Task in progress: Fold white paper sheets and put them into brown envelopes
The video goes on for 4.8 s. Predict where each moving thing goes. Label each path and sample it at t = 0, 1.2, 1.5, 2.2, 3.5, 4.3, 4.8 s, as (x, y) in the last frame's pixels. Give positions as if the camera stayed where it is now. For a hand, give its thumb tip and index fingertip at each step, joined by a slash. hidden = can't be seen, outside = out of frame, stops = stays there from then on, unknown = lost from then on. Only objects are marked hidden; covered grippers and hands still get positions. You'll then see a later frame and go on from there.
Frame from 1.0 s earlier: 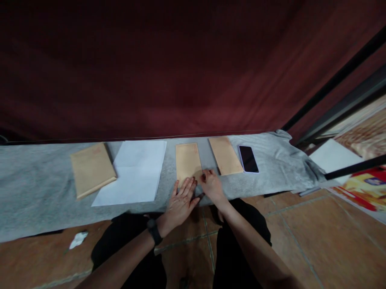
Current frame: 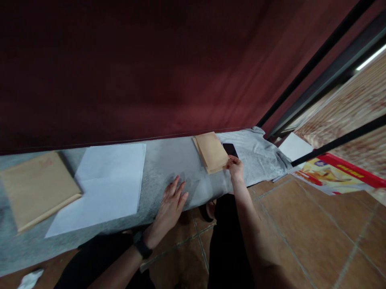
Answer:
white paper sheet: (106, 185) (106, 185) (106, 183) (104, 184) (130, 185) (178, 176) (180, 174)
left hand: (185, 195)/(186, 184) (139, 195)/(129, 185) (136, 213)/(131, 189) (128, 215)/(127, 210) (167, 201)/(162, 209) (152, 186)/(157, 179) (137, 195)/(144, 182)
right hand: (229, 160)/(226, 157) (207, 168)/(207, 160) (198, 171)/(196, 165) (179, 180)/(173, 177) (173, 172)/(166, 178) (201, 171)/(201, 174) (201, 174)/(201, 175)

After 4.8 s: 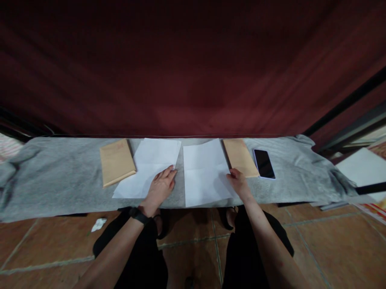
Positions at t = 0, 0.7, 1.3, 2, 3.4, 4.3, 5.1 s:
white paper sheet: (207, 171) (202, 170) (200, 169) (200, 169) (201, 170) (199, 181) (199, 168)
left hand: (171, 181)/(177, 172) (197, 180)/(199, 170) (203, 181)/(204, 168) (190, 177)/(187, 166) (187, 203)/(197, 192) (169, 201)/(188, 197) (182, 170)/(177, 175)
right hand: (228, 175)/(227, 176) (224, 175)/(222, 169) (205, 177)/(206, 166) (214, 181)/(220, 170) (215, 196)/(213, 181) (226, 204)/(212, 201) (218, 173)/(220, 179)

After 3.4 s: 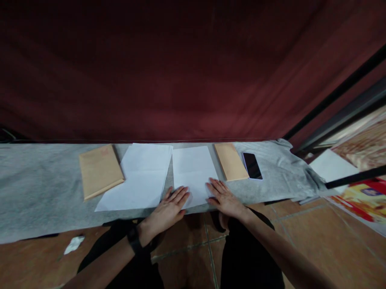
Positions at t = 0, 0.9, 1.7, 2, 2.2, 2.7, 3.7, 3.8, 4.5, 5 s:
white paper sheet: (195, 175) (194, 186) (194, 173) (193, 171) stops
left hand: (182, 209)/(191, 197) (163, 209)/(183, 204) (176, 176)/(170, 181) (177, 170)/(175, 175) (176, 169)/(175, 174) (175, 165)/(175, 166) (176, 169)/(177, 162) (179, 170)/(181, 161) (192, 170)/(187, 160) (180, 173)/(177, 162)
right hand: (210, 200)/(207, 185) (220, 207)/(207, 205) (211, 177)/(214, 183) (211, 174)/(213, 179) (210, 171)/(213, 176) (210, 167)/(214, 166) (194, 172)/(197, 162) (194, 172)/(197, 162) (200, 173)/(206, 163) (204, 174)/(207, 164)

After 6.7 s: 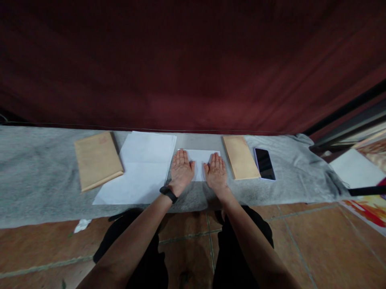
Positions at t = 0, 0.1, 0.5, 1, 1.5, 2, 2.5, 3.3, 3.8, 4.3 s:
left hand: (193, 162)/(184, 152) (191, 163)/(183, 153) (198, 180)/(200, 164) (195, 181)/(189, 166) (192, 179)/(186, 165) (196, 165)/(198, 154) (194, 163)/(188, 152) (198, 177)/(200, 163) (195, 181)/(189, 166) (196, 174)/(196, 160)
right hand: (206, 165)/(214, 155) (207, 165)/(215, 155) (196, 177)/(197, 164) (206, 178)/(210, 165) (210, 176)/(213, 165) (197, 161)/(199, 153) (206, 163)/(214, 153) (200, 176)/(203, 162) (208, 181)/(215, 166) (206, 167)/(209, 156)

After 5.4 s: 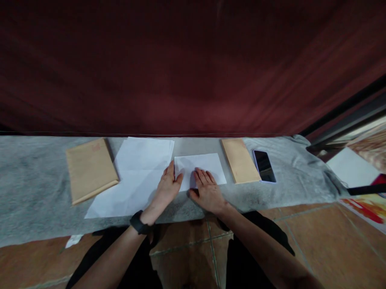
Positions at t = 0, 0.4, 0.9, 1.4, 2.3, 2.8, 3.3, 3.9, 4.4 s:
white paper sheet: (198, 171) (207, 166) (202, 163) (199, 175) stops
left hand: (181, 174)/(173, 162) (180, 164)/(180, 156) (186, 171)/(176, 157) (180, 178)/(174, 159) (204, 176)/(196, 163) (203, 192)/(202, 175) (190, 195)/(199, 187) (205, 179)/(200, 165) (200, 175)/(188, 162)
right hand: (191, 190)/(194, 172) (202, 171)/(199, 161) (222, 162)/(219, 156) (206, 178)/(206, 164) (200, 174)/(199, 162) (206, 173)/(213, 160) (207, 173)/(214, 161) (200, 180)/(197, 166) (206, 175)/(209, 163)

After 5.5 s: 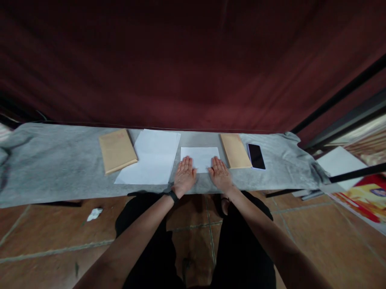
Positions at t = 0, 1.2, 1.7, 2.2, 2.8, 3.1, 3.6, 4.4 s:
white paper sheet: (201, 159) (201, 159) (202, 159) (201, 159) (200, 159) (200, 160) (207, 147) (197, 164)
left hand: (195, 170)/(191, 159) (203, 162)/(198, 151) (201, 162)/(196, 152) (200, 167)/(200, 157) (195, 166)/(191, 156) (195, 166)/(191, 156) (192, 158)/(187, 148) (203, 169)/(208, 165)
right hand: (210, 169)/(214, 159) (207, 159)/(208, 150) (211, 160)/(214, 151) (207, 169)/(208, 158) (215, 164)/(221, 157) (215, 163)/(221, 157) (225, 148)/(224, 151) (210, 182)/(199, 173)

